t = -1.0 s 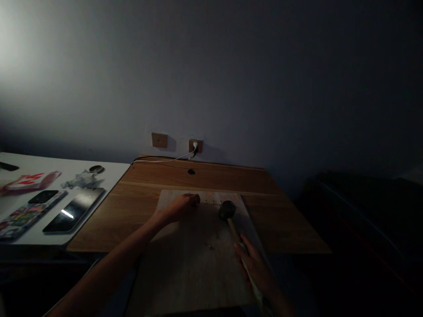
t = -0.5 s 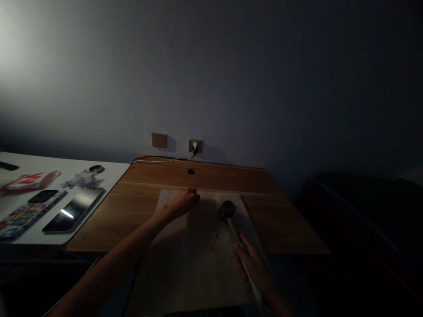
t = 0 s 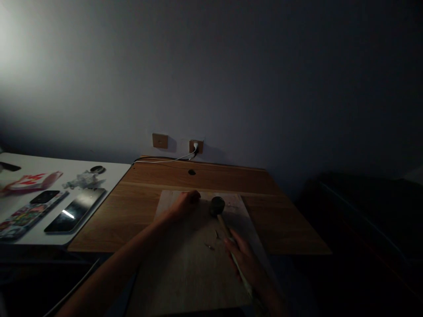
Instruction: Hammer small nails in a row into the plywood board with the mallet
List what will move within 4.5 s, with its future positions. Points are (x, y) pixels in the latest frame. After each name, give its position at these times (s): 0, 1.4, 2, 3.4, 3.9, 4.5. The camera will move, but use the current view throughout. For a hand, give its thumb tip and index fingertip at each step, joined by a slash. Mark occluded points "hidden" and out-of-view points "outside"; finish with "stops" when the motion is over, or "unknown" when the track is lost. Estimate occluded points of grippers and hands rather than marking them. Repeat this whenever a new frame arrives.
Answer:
mallet with black head and pale handle: (230, 237) (240, 242) (240, 242) (207, 226) (212, 227) (232, 241)
small metal nail: (217, 236) (218, 236) (192, 200) stops
left hand: (195, 202)/(200, 200) (217, 237)/(219, 240) (187, 202)/(193, 201) (190, 204)/(194, 193) (187, 205)/(193, 196) (189, 219)/(189, 221)
right hand: (224, 237)/(223, 232) (235, 241)/(235, 235) (236, 241)/(236, 236) (201, 222)/(201, 223) (206, 225)/(206, 223) (226, 241)/(225, 235)

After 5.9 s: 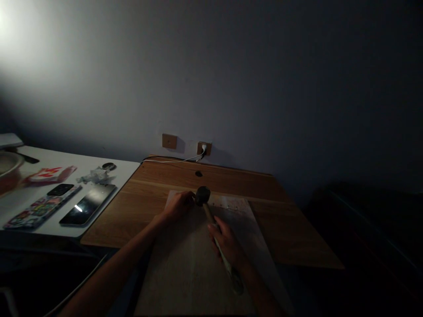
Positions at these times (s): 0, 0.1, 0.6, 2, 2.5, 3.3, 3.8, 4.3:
mallet with black head and pale handle: (215, 226) (214, 226) (212, 226) (238, 247) (232, 245) (205, 224) (207, 225) (241, 253)
left hand: (189, 203)/(194, 200) (190, 203)/(195, 198) (189, 204)/(195, 195) (191, 208)/(195, 209) (182, 205)/(187, 204) (183, 203)/(186, 191) (182, 204)/(187, 193) (183, 205)/(188, 195)
right hand: (208, 223)/(208, 229) (206, 222)/(207, 228) (204, 223)/(206, 229) (235, 248)/(234, 242) (227, 244)/(226, 238) (195, 222)/(196, 227) (198, 224)/(199, 227) (237, 243)/(235, 241)

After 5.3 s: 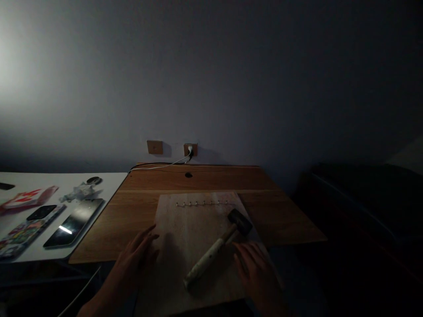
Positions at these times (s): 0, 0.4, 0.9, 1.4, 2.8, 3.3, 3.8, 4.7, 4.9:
plywood board: (202, 242) (225, 232) (269, 217) (265, 218) (221, 217) (223, 222) (225, 226) (197, 234) (197, 235)
left hand: (155, 249)/(158, 237) (185, 248)/(192, 233) (242, 237)/(244, 220) (243, 233)/(244, 224) (192, 238)/(195, 232) unknown
right hand: (236, 254)/(231, 245) (263, 245)/(258, 235) (305, 226)/(301, 220) (314, 225)/(319, 221) unknown

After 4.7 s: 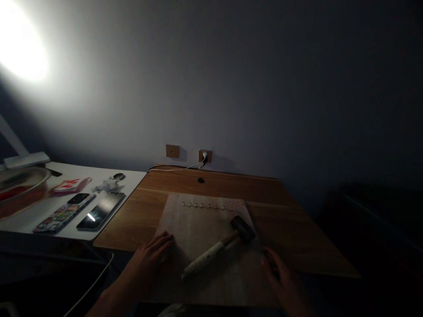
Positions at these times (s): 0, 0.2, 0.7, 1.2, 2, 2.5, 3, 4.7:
left hand: (169, 255)/(177, 246) (171, 239)/(176, 232) (181, 203)/(188, 203) (184, 189)/(185, 192) (190, 194)/(187, 199) (192, 201)/(193, 203) (195, 205)/(196, 206) (200, 197)/(204, 204)
right hand: (265, 259)/(262, 250) (260, 244)/(257, 238) (227, 206)/(227, 208) (235, 185)/(232, 194) (225, 190)/(223, 198) (213, 206)/(213, 207) (208, 199)/(209, 198) (203, 197)/(202, 203)

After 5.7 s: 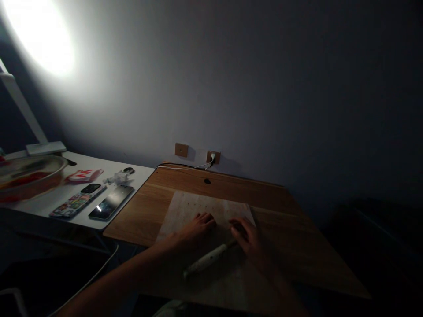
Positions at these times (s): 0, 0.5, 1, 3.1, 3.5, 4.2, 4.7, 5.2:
mallet with black head and pale handle: (224, 247) (224, 247) (224, 247) (224, 247) (224, 247) (224, 247) (240, 257) (263, 251)
plywood board: (209, 242) (209, 241) (185, 229) (171, 222) (193, 230) (211, 243) stops
right hand: (232, 228)/(228, 223) (268, 262)/(265, 256) (234, 247)/(232, 241) (212, 240)/(212, 228) (240, 247)/(240, 236) (260, 251)/(256, 244) (240, 244)/(238, 246) (258, 236)/(261, 232)

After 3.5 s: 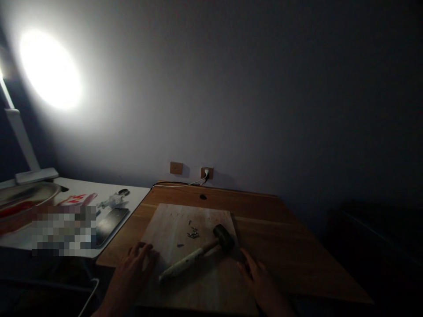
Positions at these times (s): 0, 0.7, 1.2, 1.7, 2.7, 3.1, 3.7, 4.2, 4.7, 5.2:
mallet with black head and pale handle: (203, 250) (203, 250) (241, 274) (264, 265) (261, 265) stops
plywood board: (192, 248) (211, 260) stops
left hand: (154, 254)/(154, 251) (185, 252)/(188, 247) (214, 237)/(217, 240) (215, 233)/(220, 234) (218, 233)/(222, 235) (220, 243)/(223, 245) (224, 262)/(227, 261) (231, 262)/(236, 263) (235, 257)/(239, 256) (237, 257)/(238, 259)
right hand: (241, 263)/(240, 251) (260, 264)/(257, 257) (239, 258)/(238, 262) (256, 248)/(260, 245) (253, 251)/(257, 244) stops

